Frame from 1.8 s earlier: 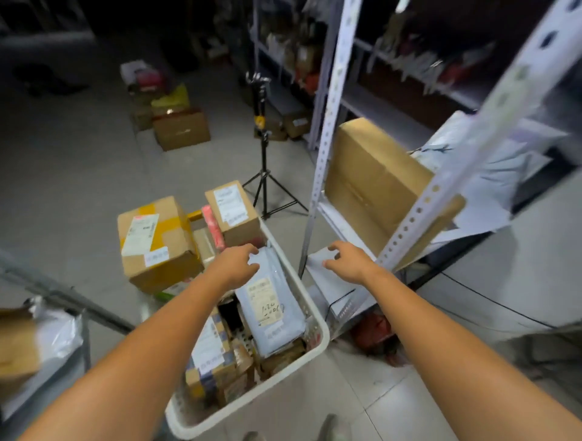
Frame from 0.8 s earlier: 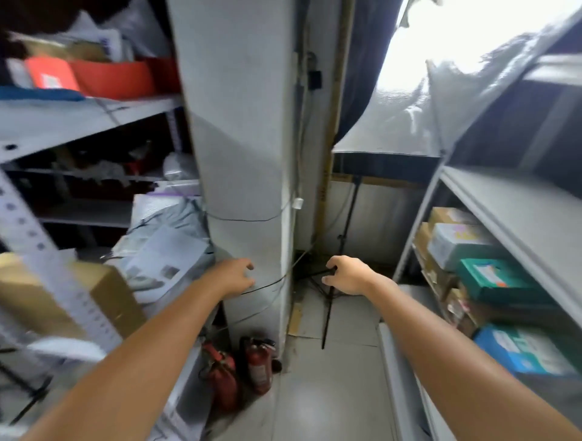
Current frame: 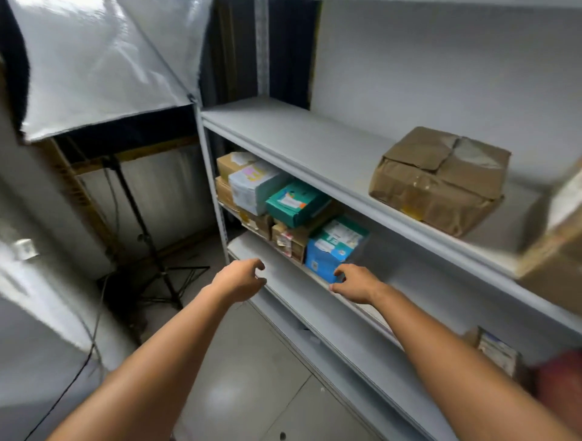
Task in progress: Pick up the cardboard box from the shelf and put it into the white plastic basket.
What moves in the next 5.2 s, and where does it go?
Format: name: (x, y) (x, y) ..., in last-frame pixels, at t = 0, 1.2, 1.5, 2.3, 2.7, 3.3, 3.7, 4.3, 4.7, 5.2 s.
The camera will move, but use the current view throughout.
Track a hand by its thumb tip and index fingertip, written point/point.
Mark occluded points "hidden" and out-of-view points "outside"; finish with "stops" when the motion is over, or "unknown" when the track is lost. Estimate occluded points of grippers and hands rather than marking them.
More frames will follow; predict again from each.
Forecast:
blue and teal cardboard box: (335, 247) (334, 245) (337, 252) (335, 265) (334, 268) (240, 260) (126, 301) outside hidden hidden
left hand: (265, 277)/(262, 266) (319, 242)/(307, 243) (323, 252)/(310, 254) (323, 266)/(317, 258) (323, 268)/(312, 254) (224, 269)/(204, 255) (99, 320)/(72, 309) outside unknown
right hand: (328, 286)/(334, 274) (338, 249)/(346, 249) (342, 258)/(348, 256) (344, 269)/(354, 266) (345, 271)/(351, 262) (256, 259)/(261, 243) (138, 293)/(147, 274) outside unknown

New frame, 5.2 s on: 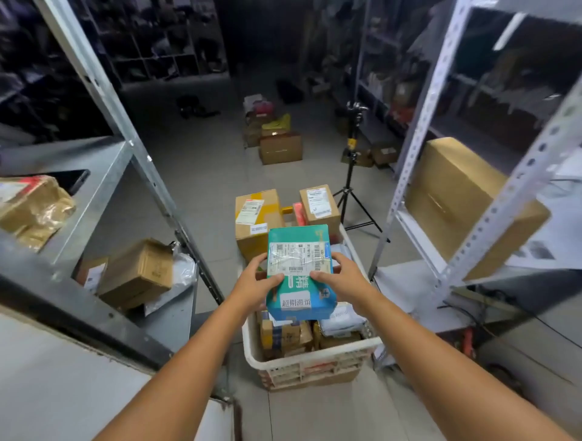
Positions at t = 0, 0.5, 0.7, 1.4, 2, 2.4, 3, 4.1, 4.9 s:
blue and teal cardboard box: (300, 271) (272, 258) (267, 264) (262, 269) (263, 265) (261, 269) (271, 261) (271, 261) hidden
left hand: (282, 277)/(271, 254) (260, 267)/(247, 255) (256, 271)/(245, 260) (250, 272)/(242, 260) (252, 270)/(243, 258) (249, 272)/(242, 261) (245, 256)/(242, 250) outside outside
right hand: (311, 272)/(318, 257) (280, 258)/(284, 246) (275, 265)/(279, 254) (268, 269)/(275, 258) (270, 268)/(278, 255) (269, 267)/(277, 256) (283, 246)/(292, 238) outside unknown

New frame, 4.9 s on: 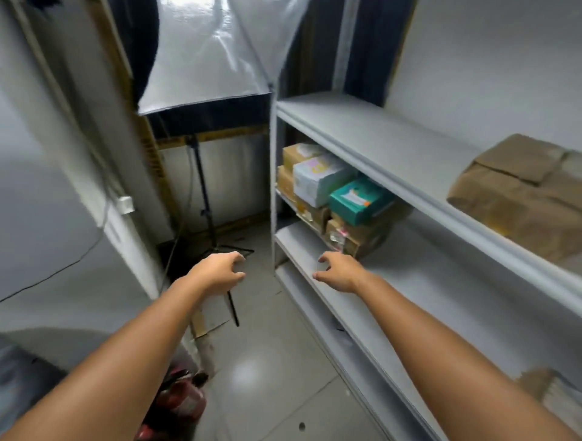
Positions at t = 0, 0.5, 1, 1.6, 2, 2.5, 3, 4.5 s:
flat teal cardboard box: (361, 199) (361, 199) (361, 199) (355, 197) (349, 199) (303, 186) (238, 191) hidden
left hand: (245, 272)/(243, 258) (303, 236)/(300, 226) (334, 197)/(329, 189) (341, 198)/(338, 190) (335, 212)/(330, 199) (292, 209)/(284, 189) (229, 216)/(216, 203) unknown
right hand: (314, 274)/(321, 260) (354, 243)/(359, 239) (365, 206)/(376, 206) (361, 204)/(374, 202) (353, 215)/(368, 204) (309, 211)/(316, 193) (256, 213)/(257, 196) outside

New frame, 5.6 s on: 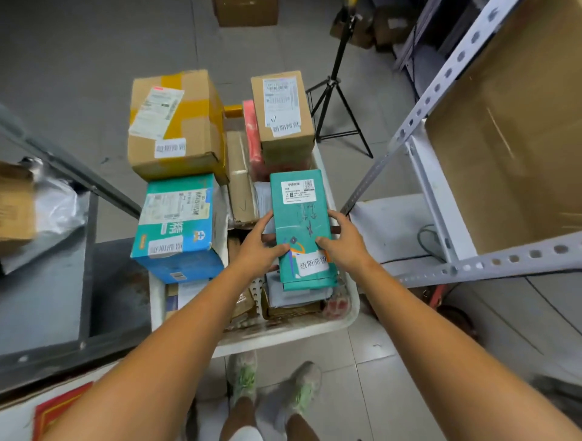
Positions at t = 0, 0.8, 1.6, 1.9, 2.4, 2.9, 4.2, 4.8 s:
left hand: (288, 248)/(275, 212) (345, 212)/(343, 179) outside outside outside outside outside outside
right hand: (319, 238)/(326, 211) (459, 251)/(471, 226) outside outside unknown

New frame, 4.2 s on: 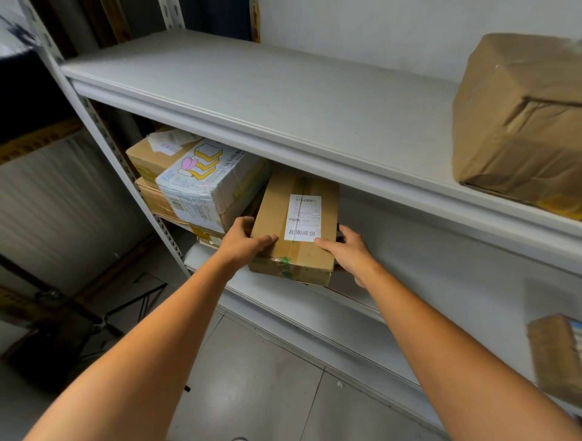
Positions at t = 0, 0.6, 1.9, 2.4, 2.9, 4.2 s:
flat brown box with green-printed tape: (296, 225) (299, 258) hidden hidden hidden hidden
left hand: (275, 236)/(256, 221) (280, 275)/(258, 252) unknown
right hand: (314, 240)/(330, 226) (329, 282)/(342, 245) unknown

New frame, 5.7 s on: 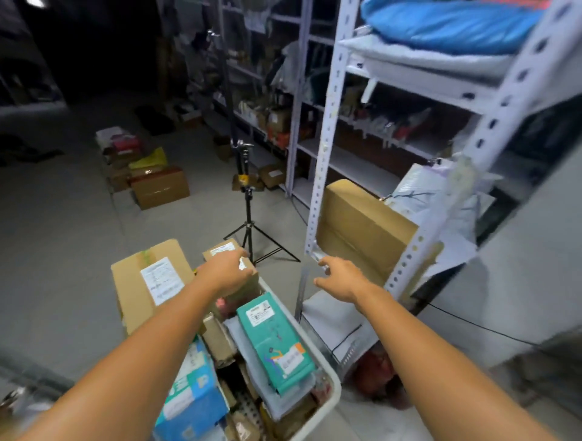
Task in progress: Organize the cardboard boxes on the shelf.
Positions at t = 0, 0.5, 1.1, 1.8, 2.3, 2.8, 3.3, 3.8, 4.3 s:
left hand: (252, 266)/(249, 252) (403, 315)/(394, 293) outside outside outside outside outside outside outside
right hand: (316, 280)/(320, 262) (507, 359)/(506, 337) outside outside outside outside outside outside outside

